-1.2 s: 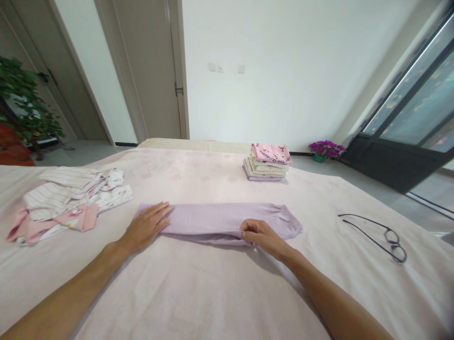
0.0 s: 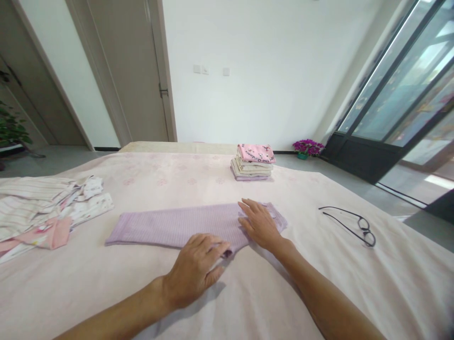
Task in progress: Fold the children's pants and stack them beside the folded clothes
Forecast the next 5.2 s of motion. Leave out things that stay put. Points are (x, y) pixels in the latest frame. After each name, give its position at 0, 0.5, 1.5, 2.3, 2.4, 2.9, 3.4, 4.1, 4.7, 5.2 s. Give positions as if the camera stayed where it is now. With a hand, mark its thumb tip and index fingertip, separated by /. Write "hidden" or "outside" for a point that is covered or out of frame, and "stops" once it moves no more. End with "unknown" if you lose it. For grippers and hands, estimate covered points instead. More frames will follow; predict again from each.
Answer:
lilac ribbed children's pants: (201, 225) (203, 228) (201, 186) (205, 206) (205, 205) (204, 205) stops
left hand: (223, 269)/(230, 249) (185, 233)/(193, 225) (120, 186)/(121, 184) (178, 216)/(181, 213) (186, 214)/(190, 211) (190, 211)/(191, 199) (187, 206)/(189, 199) (193, 215)/(197, 203) (140, 193)/(143, 189) (130, 207)/(130, 209)
right hand: (241, 219)/(238, 207) (264, 203)/(259, 200) (278, 181)/(274, 179) (244, 216)/(236, 210) (239, 214)/(233, 212) (242, 215)/(231, 215) (239, 218)/(232, 217) (250, 206)/(251, 196) stops

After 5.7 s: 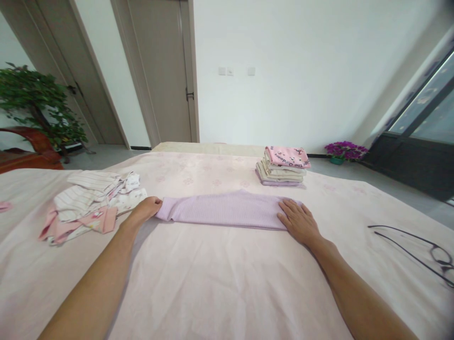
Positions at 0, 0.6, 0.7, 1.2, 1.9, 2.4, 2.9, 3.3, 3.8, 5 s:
left hand: (164, 207)/(162, 208) (158, 195)/(156, 204) (156, 196)/(152, 204) (158, 195)/(154, 203) (162, 199)/(158, 196) (206, 212)/(209, 200) (194, 211)/(195, 198) (193, 211)/(193, 198) (191, 210)/(191, 198) (170, 203)/(161, 206)
right hand: (280, 215)/(279, 203) (280, 215)/(279, 204) (280, 215)/(279, 204) (280, 215)/(279, 204) (280, 215)/(279, 204) (260, 216)/(257, 204) (277, 214)/(277, 202) (253, 209)/(253, 198) (236, 215)/(238, 201) (241, 200)/(242, 189)

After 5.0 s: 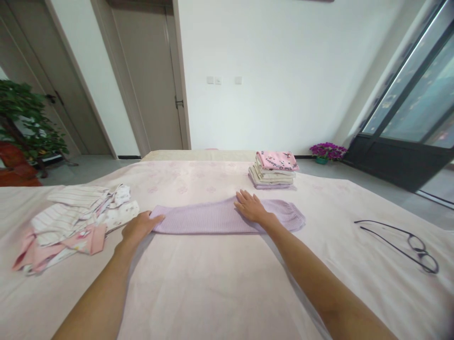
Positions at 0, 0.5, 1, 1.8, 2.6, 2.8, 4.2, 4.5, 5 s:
lilac ribbed children's pants: (226, 217) (239, 213) (243, 214) (247, 212) (259, 214) (260, 215) (258, 217) (254, 218) (233, 224)
left hand: (164, 215)/(154, 218) (202, 214)/(195, 209) (199, 216)/(197, 210) (222, 223)/(215, 204) (226, 230)/(234, 221) (230, 230)/(239, 226) (235, 204)/(228, 208) (228, 201)/(223, 205) (205, 210)/(203, 203)
right hand: (236, 205)/(236, 195) (210, 213)/(205, 212) (199, 220)/(203, 219) (244, 182)/(246, 179) (292, 209)/(283, 199) unknown

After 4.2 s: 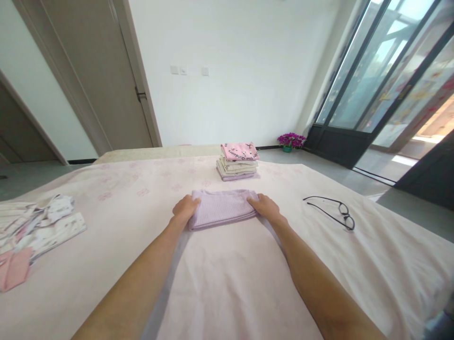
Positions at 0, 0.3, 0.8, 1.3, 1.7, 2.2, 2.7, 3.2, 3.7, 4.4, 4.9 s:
lilac ribbed children's pants: (223, 208) (218, 209) (195, 218) (193, 219) (192, 220) (192, 218) (192, 217) (192, 218) (192, 218) (193, 218) (188, 220)
left hand: (199, 198)/(194, 203) (190, 196)/(187, 202) (164, 209)/(163, 203) (182, 219)/(179, 205) (168, 221)/(169, 212) (179, 239)/(181, 236) (177, 236)/(182, 235) (176, 236)/(178, 236) (172, 239)/(177, 239) (182, 235)/(183, 217) (157, 220)/(153, 210)
right hand: (249, 198)/(256, 200) (244, 199)/(250, 200) (229, 199)/(232, 199) (205, 216)/(205, 202) (219, 214)/(215, 204) (218, 227)/(215, 227) (219, 224)/(217, 225) (221, 224)/(218, 226) (223, 228)/(220, 229) (207, 227)/(204, 210) (222, 211)/(219, 201)

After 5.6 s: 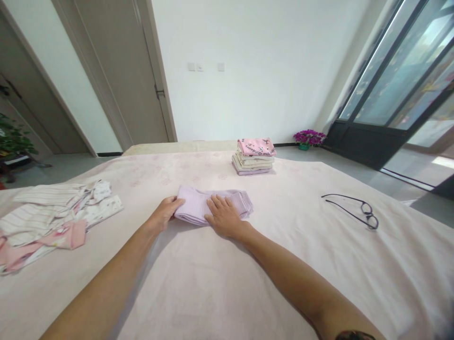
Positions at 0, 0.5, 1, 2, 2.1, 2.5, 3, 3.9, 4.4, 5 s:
lilac ribbed children's pants: (207, 205) (224, 200) (231, 198) (228, 203) (228, 202) (226, 203) (213, 164) (219, 162) stops
left hand: (187, 200)/(188, 202) (227, 188)/(229, 188) (228, 194)/(229, 187) (206, 198)/(206, 188) (196, 199)/(196, 191) (189, 204)/(189, 196) (188, 202)/(190, 194) (191, 201)/(196, 195) (192, 202)/(197, 197) (193, 201)/(195, 194)
right hand: (206, 217)/(208, 202) (224, 186)/(220, 193) (233, 197)/(232, 196) (238, 201)/(246, 201) (238, 201)/(246, 201) (238, 199)/(242, 195) (222, 160)/(224, 159) (211, 170)/(211, 162) (212, 175)/(214, 164) (213, 177)/(216, 165)

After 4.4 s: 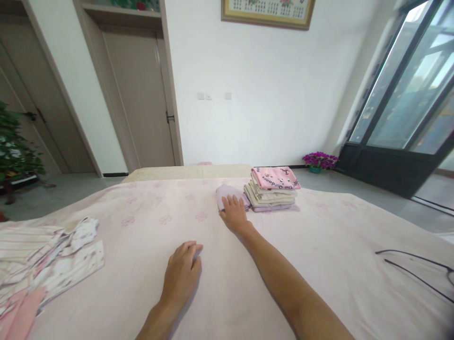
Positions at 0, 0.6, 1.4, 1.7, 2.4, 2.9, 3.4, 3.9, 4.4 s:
white striped children's garment: (27, 252) (27, 252) (27, 252) (27, 252) (27, 252) (6, 262) (15, 254) (105, 282) (128, 268)
left hand: (195, 258)/(202, 249) (196, 257)/(198, 243) (203, 257)/(199, 240) (204, 262)/(200, 243) (169, 288)/(174, 265) (26, 277)/(21, 264) (1, 278)/outside (155, 317)/(157, 320) (119, 284)/(121, 275)
right hand: (221, 212)/(223, 198) (221, 215)/(225, 199) (222, 258)/(224, 238) (223, 276)/(228, 249) (227, 279)/(228, 255) (228, 278)/(228, 255) (228, 278)/(228, 256) (232, 274)/(228, 262) (216, 311)/(209, 281)

